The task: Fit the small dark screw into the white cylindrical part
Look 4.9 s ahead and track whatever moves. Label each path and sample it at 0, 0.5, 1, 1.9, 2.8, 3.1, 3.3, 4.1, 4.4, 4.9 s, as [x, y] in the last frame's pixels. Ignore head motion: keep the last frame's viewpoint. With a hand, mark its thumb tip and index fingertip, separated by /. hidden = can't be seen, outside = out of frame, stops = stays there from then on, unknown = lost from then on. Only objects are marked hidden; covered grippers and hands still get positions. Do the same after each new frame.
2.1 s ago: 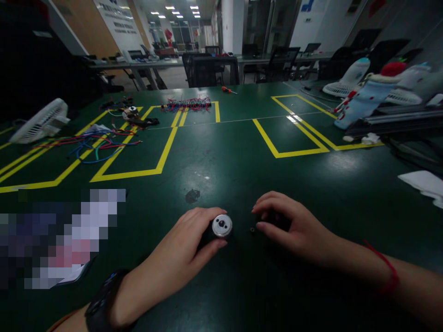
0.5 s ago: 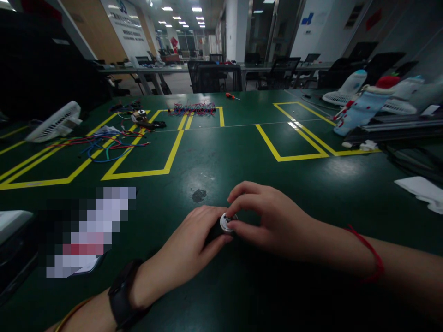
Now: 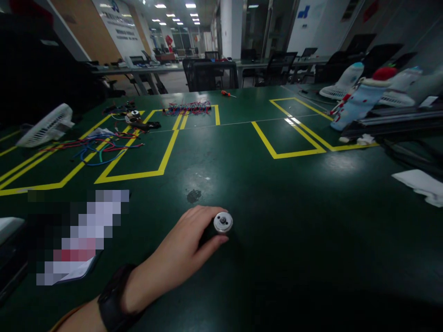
small dark screw: [224, 220] [224, 220] [225, 210] [252, 226] [251, 226] [225, 216] [223, 219] [224, 221] [224, 221] [225, 215]

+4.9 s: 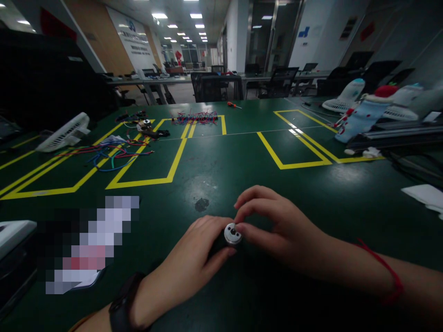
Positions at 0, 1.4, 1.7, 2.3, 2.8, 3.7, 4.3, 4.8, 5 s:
small dark screw: [235, 226] [261, 239] [261, 239] [235, 225] [234, 232] [234, 232] [234, 232] [239, 219] [257, 233]
right hand: [242, 230]/[239, 227] [278, 210]/[274, 213] [267, 243]/[260, 238] [240, 231]/[235, 227] [267, 222]/[262, 222] [279, 208]/[276, 211] [259, 234]/[251, 220] [246, 224]/[244, 221] [262, 233]/[259, 233]

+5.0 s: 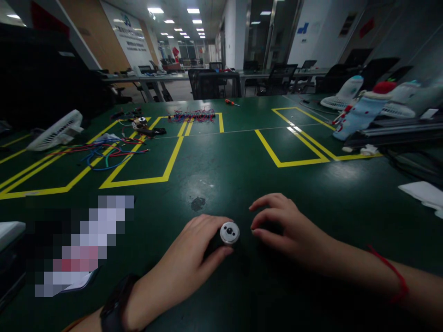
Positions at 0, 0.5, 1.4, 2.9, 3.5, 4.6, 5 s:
small dark screw: [253, 231] [256, 237] [243, 229] [229, 230] [231, 228] [255, 237] [255, 237]
right hand: [259, 231]/[256, 232] [275, 209]/[273, 209] [251, 233]/[244, 226] [274, 199]/[268, 212] [237, 233]/[233, 229] [274, 203]/[271, 204] [261, 243]/[252, 233]

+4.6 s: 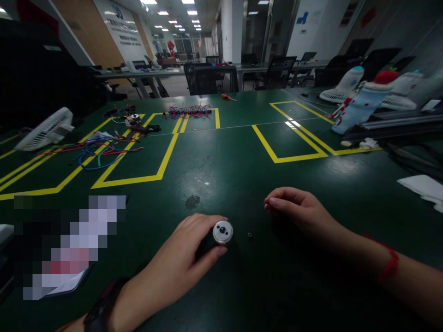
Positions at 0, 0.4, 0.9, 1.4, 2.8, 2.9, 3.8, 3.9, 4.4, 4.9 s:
small dark screw: [250, 235] [250, 235] [222, 227] [224, 231] [224, 230] [224, 230] [250, 235] stops
right hand: [269, 201]/[266, 202] [255, 242]/[247, 231] [227, 234]/[221, 227] [234, 242]/[216, 230] [251, 241]/[237, 231] [242, 243]/[227, 229] [258, 240]/[250, 237] [258, 241]/[250, 237] [276, 195]/[276, 196] [257, 242]/[248, 233]

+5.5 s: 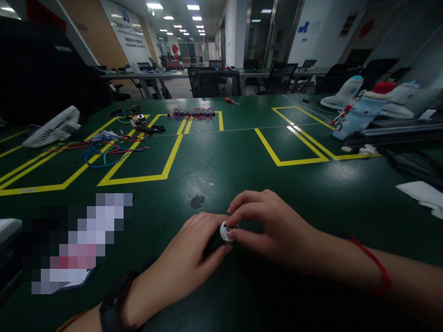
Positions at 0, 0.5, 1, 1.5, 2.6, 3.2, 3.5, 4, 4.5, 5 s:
small dark screw: [229, 228] [229, 229] [229, 229] [229, 229] [229, 229] [229, 229] [229, 229] [251, 223] [235, 229] [230, 229]
left hand: [227, 247]/[235, 228] [226, 246]/[235, 225] [225, 246]/[233, 218] [227, 246]/[236, 224] stops
right hand: [231, 236]/[227, 230] [275, 202]/[274, 212] [279, 198]/[276, 205] [261, 224]/[252, 216] [264, 239]/[255, 229] [277, 207]/[272, 205] [273, 215]/[265, 211] [255, 231]/[250, 226] [243, 236]/[235, 228] [275, 195]/[274, 202]

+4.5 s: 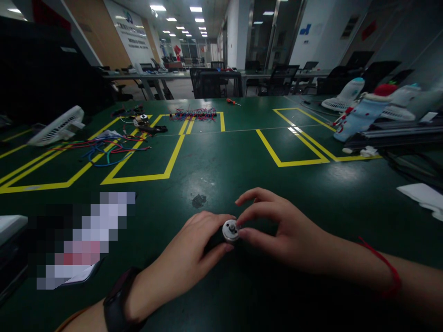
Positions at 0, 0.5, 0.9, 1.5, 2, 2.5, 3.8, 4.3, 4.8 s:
small dark screw: [236, 228] [231, 228] [231, 228] [233, 227] [256, 233] [256, 235] [242, 224] [232, 229] [232, 228]
right hand: [244, 234]/[237, 227] [276, 195]/[275, 202] [275, 200]/[274, 206] [241, 236]/[231, 228] [261, 234]/[257, 233] [265, 239]/[257, 236] [251, 230]/[244, 223] [239, 236]/[230, 226] [280, 203]/[274, 196]

